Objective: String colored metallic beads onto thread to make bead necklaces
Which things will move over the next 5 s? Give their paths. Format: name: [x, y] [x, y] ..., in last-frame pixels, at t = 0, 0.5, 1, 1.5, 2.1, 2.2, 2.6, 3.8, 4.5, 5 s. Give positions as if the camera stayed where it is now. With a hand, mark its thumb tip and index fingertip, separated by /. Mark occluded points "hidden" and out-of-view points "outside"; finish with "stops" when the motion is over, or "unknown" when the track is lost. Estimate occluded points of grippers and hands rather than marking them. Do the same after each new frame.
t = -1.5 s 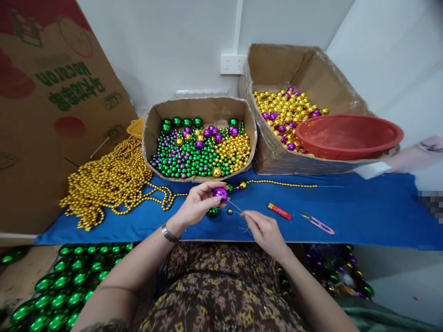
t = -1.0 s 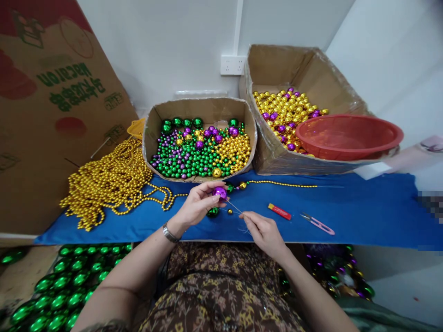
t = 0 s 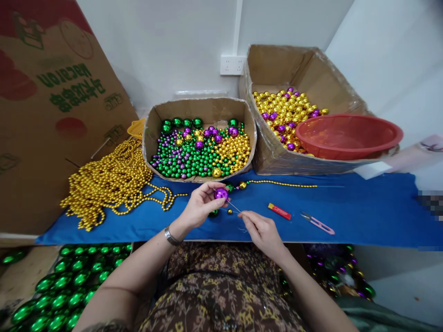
long beading needle with thread: [234, 207] [232, 192] [235, 193] [231, 195] [231, 194] [231, 193] [228, 196] [226, 199] [230, 192] [228, 193]
large purple bead: [221, 195] [242, 203] [244, 204] [241, 205] [240, 205] [241, 203] [238, 205] [232, 206] [239, 204] [238, 204]
small green bead: hidden hidden hidden hidden [208, 168] [209, 169] [212, 182] [224, 197] [233, 196] [231, 197]
left hand: [226, 199]/[224, 187] [217, 178]/[219, 169] [208, 157]/[210, 151] [200, 170]/[205, 169] [208, 169]/[209, 165] [210, 170]/[211, 166] [211, 180]/[213, 177] [224, 198]/[222, 185] [184, 151]/[184, 149] [195, 163]/[197, 161]
right hand: [245, 218]/[237, 216] [249, 214]/[242, 213] [252, 215]/[246, 216] [249, 215]/[242, 216] [249, 215]/[244, 216] [248, 215]/[244, 217] [246, 216]/[241, 217] [242, 216]/[235, 214] [248, 214]/[242, 215] [245, 215]/[241, 216]

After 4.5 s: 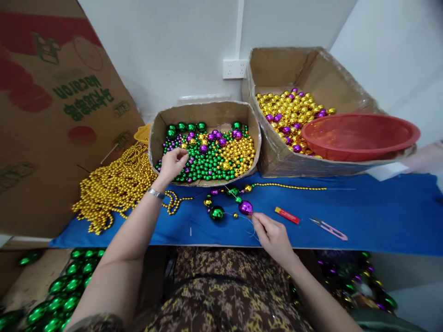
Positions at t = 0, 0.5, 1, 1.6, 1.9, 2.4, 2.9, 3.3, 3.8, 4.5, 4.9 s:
large gold bead: [226, 165] [226, 165] [226, 165] [226, 165] [226, 165] [226, 165] [226, 165] [226, 165] [224, 171] [220, 182] [222, 187]
left hand: [188, 155]/[189, 153] [200, 167]/[201, 165] [187, 153]/[188, 152] [196, 149]/[198, 147] [185, 145]/[184, 142] [190, 143]/[189, 141] [206, 169]/[206, 165] [225, 172]/[225, 165] [226, 169]/[226, 166] [227, 187]/[225, 175] [227, 192]/[228, 179]

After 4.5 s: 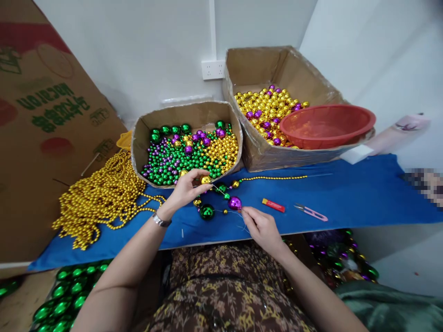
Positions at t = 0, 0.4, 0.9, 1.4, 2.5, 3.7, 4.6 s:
long beading needle with thread: [223, 194] [223, 195] [222, 196] [219, 201] [219, 207] [222, 208] [225, 205]
large purple bead: [235, 204] [234, 205] [232, 204] [230, 209] [230, 214] [230, 214] [234, 219]
small green bead: [227, 196] [227, 198] [224, 198] [221, 203] [222, 209] [224, 209] [229, 211]
large gold bead: [206, 181] [207, 186] [212, 191] [209, 195] [210, 203] [213, 203] [223, 202]
left hand: [212, 185]/[209, 174] [211, 190]/[212, 177] [216, 194]/[221, 181] [211, 196]/[213, 189] [211, 208]/[211, 195] [216, 209]/[213, 197] [213, 196]/[219, 186]
right hand: [244, 213]/[239, 214] [244, 214]/[238, 214] [241, 212]/[236, 210] [241, 217]/[235, 213] [240, 222]/[234, 221] [238, 220]/[234, 222] [238, 225]/[236, 219]

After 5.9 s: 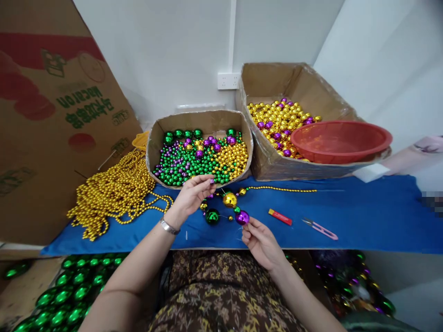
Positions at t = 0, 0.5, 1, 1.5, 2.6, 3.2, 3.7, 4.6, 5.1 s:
long beading needle with thread: [232, 202] [228, 206] [229, 206] [234, 211] [329, 157] [353, 181] [335, 173] [311, 178] [289, 179]
large purple bead: [242, 218] [240, 218] [241, 218] [243, 221] hidden hidden hidden [198, 213] [198, 213]
small green bead: [237, 210] [233, 211] [233, 211] [239, 217] hidden hidden hidden [208, 215] [208, 215]
large gold bead: [230, 200] [224, 202] [225, 202] [235, 212] hidden [225, 215] [222, 215] [216, 215] [216, 215]
small purple bead: [212, 182] [215, 189] [216, 194] hidden [254, 224] [228, 216] stops
left hand: [211, 180]/[212, 177] [214, 188]/[215, 184] [216, 194]/[215, 188] [233, 202]/[230, 202] [260, 230]/[256, 224] [221, 217]/[221, 213] [225, 225]/[229, 214] [196, 164]/[194, 161] [198, 153]/[198, 150]
right hand: [248, 224]/[246, 217] [247, 224]/[245, 216] [247, 223]/[246, 217] [250, 220]/[249, 215] [316, 188]/[309, 188] [332, 196]/[331, 199] [319, 194]/[317, 192] [300, 201]/[297, 198] [283, 201]/[280, 199]

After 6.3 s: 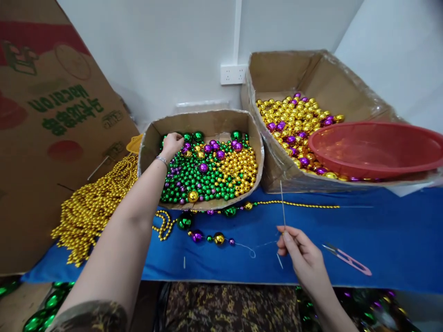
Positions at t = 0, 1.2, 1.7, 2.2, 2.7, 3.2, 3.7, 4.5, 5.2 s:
long beading needle with thread: [283, 207] [243, 209] [239, 229] [232, 235] [234, 237] [241, 239] [245, 241] [238, 216] [238, 212]
large green bead: hidden [211, 180] [207, 192] [208, 203] [209, 205] [228, 222] [236, 234] [249, 234] [250, 233]
left hand: [183, 139]/[182, 138] [207, 180]/[213, 166] [200, 184]/[207, 176] [198, 190]/[210, 187] [198, 192]/[212, 190] [222, 220]/[225, 205] [226, 222]/[230, 208] [222, 189]/[225, 184] [219, 181]/[222, 181]
right hand: [284, 233]/[278, 228] [259, 231]/[250, 226] [258, 254]/[248, 246] [253, 262]/[243, 256] [254, 263]/[242, 255] [254, 258]/[244, 251] [257, 256]/[248, 250] [263, 253]/[255, 248] [264, 251]/[255, 246]

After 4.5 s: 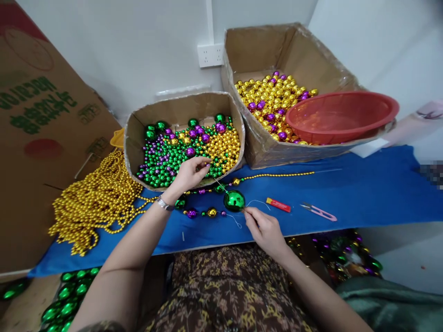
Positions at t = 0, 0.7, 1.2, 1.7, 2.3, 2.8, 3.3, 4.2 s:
long beading needle with thread: [224, 188] [224, 185] [227, 185] [225, 185] [225, 190] [224, 190] [224, 192] [245, 175]
large green bead: [234, 200] [235, 199] [237, 198] [234, 197] [234, 199] [234, 202] [234, 201] [239, 213]
small gold bead: hidden hidden [211, 156] [210, 172] [216, 181] [210, 180] [212, 184] hidden
left hand: [208, 167]/[211, 163] [206, 162]/[209, 163] [210, 159]/[213, 155] [209, 169]/[212, 166] [217, 178]/[219, 177] [210, 175]/[213, 175] [214, 182]/[213, 181] [248, 221]/[251, 207]
right hand: [246, 213]/[240, 212] [247, 211]/[240, 210] [249, 211]/[242, 209] [247, 211]/[240, 209] [247, 212]/[240, 208] [248, 214]/[241, 210] [246, 212]/[240, 209] [248, 195]/[240, 195]

